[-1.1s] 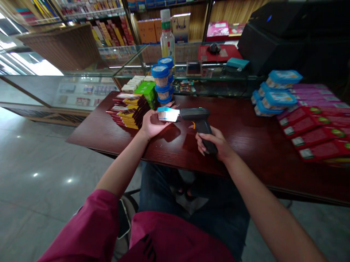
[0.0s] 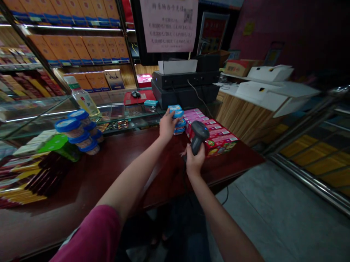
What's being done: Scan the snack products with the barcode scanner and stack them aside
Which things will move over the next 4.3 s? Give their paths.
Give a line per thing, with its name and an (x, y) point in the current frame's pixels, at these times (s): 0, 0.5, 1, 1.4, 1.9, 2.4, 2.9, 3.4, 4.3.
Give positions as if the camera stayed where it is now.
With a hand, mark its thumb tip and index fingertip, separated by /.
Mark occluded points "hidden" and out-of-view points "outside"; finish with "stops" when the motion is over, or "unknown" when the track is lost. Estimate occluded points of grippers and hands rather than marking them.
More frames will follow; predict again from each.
black handheld barcode scanner: (199, 135) (200, 136) (177, 141) (131, 143) (131, 139) (129, 140) (126, 143) (141, 139) (199, 140)
round snack cup with blue lid: (70, 128) (70, 128) (70, 128) (70, 128) (70, 128) (116, 137) (116, 138) (127, 143) (183, 137)
left hand: (178, 119)/(177, 111) (177, 122)/(180, 117) (139, 139)/(139, 129) (79, 134)/(43, 129) (81, 131)/(52, 123) (108, 136)/(116, 135) (109, 135)/(116, 136) (124, 143)/(123, 138) (181, 142)/(186, 135)
right hand: (186, 144)/(189, 136) (189, 143)/(194, 142) (168, 153)/(173, 146) (128, 153)/(133, 150) (130, 148)/(130, 145) (128, 150)/(129, 148) (122, 155)/(127, 151) (137, 151)/(141, 146) (187, 151)/(194, 148)

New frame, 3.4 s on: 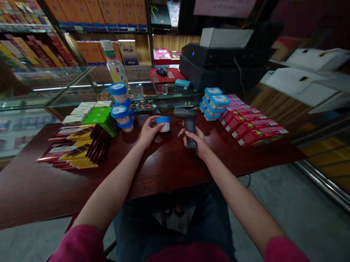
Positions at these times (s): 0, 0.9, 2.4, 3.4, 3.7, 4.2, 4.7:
black handheld barcode scanner: (188, 121) (254, 129) (175, 123) (181, 121) (222, 121) (263, 126) (252, 125)
round snack cup with blue lid: (164, 124) (222, 123) stops
round snack cup with blue lid: (121, 115) (121, 115) hidden (152, 120) (172, 128) (229, 112) (227, 114)
left hand: (164, 123)/(160, 118) (220, 128)/(225, 122) unknown
right hand: (186, 132)/(185, 128) (239, 138)/(243, 136) (183, 133)/(176, 135) (187, 130)/(184, 132) (219, 134)/(221, 130) (250, 137)/(256, 132) (241, 139)/(247, 132)

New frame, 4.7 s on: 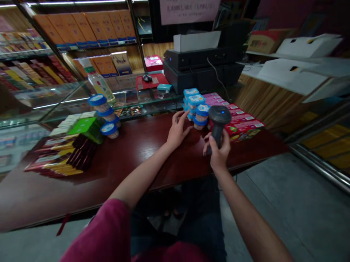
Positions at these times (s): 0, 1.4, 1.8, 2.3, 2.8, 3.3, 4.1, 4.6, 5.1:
black handheld barcode scanner: (218, 122) (131, 131) (136, 129) (203, 121) (226, 122) (220, 121) (156, 130) (131, 123) (133, 121)
round snack cup with blue lid: (110, 130) (121, 128) (121, 128) (161, 123) (205, 100) (207, 99) (206, 102) stops
left hand: (190, 126)/(189, 111) (119, 126)/(114, 122) (119, 127)/(115, 123) (163, 124)/(156, 117) (204, 105)/(202, 96) (205, 105)/(206, 92) (127, 125)/(115, 118) (104, 110)/(89, 105) (104, 103)/(88, 96)
right hand: (209, 136)/(216, 129) (136, 141)/(138, 141) (139, 139)/(142, 139) (193, 137)/(203, 128) (210, 133)/(223, 127) (204, 133)/(218, 127) (156, 143)/(160, 135) (131, 135)/(136, 132) (133, 132)/(136, 132)

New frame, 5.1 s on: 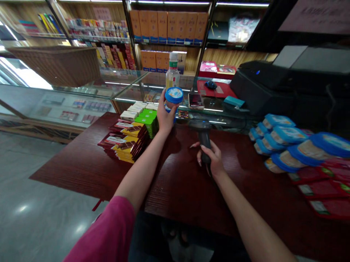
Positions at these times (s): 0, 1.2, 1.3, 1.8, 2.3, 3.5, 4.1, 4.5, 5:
black handheld barcode scanner: (203, 132) (213, 139) (217, 139) (348, 197) outside (206, 134) (217, 138) (212, 137) (218, 139)
round snack cup with blue lid: (174, 98) (185, 125) (187, 126) (254, 172) (299, 184) (294, 184) stops
round snack cup with blue lid: (170, 112) (170, 112) (170, 112) (170, 112) (170, 112) (173, 111) (187, 122) (185, 124) (188, 125)
left hand: (180, 102)/(166, 89) (184, 124)/(184, 120) (185, 125)/(184, 120) (255, 183)/(249, 163) (292, 191)/(306, 184) (174, 116)/(169, 107) (185, 125)/(181, 116) (184, 125)/(179, 116) (188, 126)/(183, 118)
right hand: (200, 145)/(200, 144) (216, 151)/(211, 155) (219, 153)/(214, 156) (313, 209)/(324, 201) (343, 220)/outside (204, 146)/(204, 148) (216, 150)/(214, 153) (210, 152)/(210, 153) (214, 153)/(214, 151)

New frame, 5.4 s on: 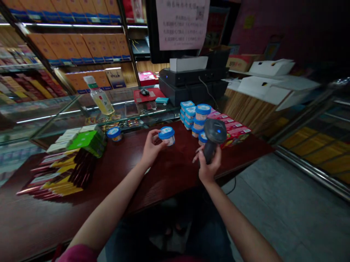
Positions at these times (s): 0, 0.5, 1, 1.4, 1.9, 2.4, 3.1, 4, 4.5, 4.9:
black handheld barcode scanner: (214, 137) (238, 142) (175, 137) (136, 134) (141, 133) (137, 130) (135, 133) (217, 136) stops
round snack cup with blue lid: (167, 136) (208, 131) stops
round snack cup with blue lid: (114, 134) (114, 134) (114, 134) (114, 134) (120, 131) (118, 132) (121, 133) (183, 126) (211, 120) (211, 122)
left hand: (168, 141)/(160, 132) (211, 136)/(205, 128) (158, 139)/(147, 131) (123, 135)/(105, 130) (115, 129)/(114, 130) (108, 131)/(119, 128) (116, 131)/(121, 131) (188, 130)/(177, 121) (221, 125)/(209, 115) (186, 132)/(179, 122)
right hand: (198, 150)/(207, 144) (219, 151)/(229, 148) unknown

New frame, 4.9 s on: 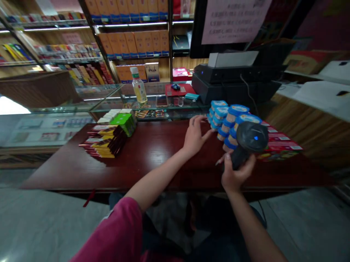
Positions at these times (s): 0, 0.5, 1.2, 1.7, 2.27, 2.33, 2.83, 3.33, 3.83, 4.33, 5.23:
black handheld barcode scanner: (249, 143) (158, 129) (163, 129) (170, 129) (172, 128) (174, 127) (208, 133) (210, 132) (197, 135) (140, 140) (186, 129)
yellow and maroon snack packet: hidden hidden (124, 135) (155, 121) (156, 121) (156, 122) (195, 134) (202, 119) (197, 124) stops
left hand: (212, 131)/(207, 119) (127, 134)/(118, 123) (123, 144)/(125, 139) (157, 123)/(157, 123) (155, 126)/(156, 122) (156, 127)/(156, 122) (189, 139)/(196, 136) (200, 130)/(202, 123) (179, 138)/(186, 126) (94, 157)/(97, 141) (165, 125)/(165, 124)
right hand: (224, 153)/(237, 147) (154, 142)/(160, 134) (159, 138)/(164, 136) (167, 138)/(170, 135) (168, 137)/(172, 136) (170, 136)/(175, 136) (202, 142)/(206, 137) (205, 141)/(208, 137) (196, 148)/(197, 142) (142, 151)/(143, 149) (186, 139)/(185, 137)

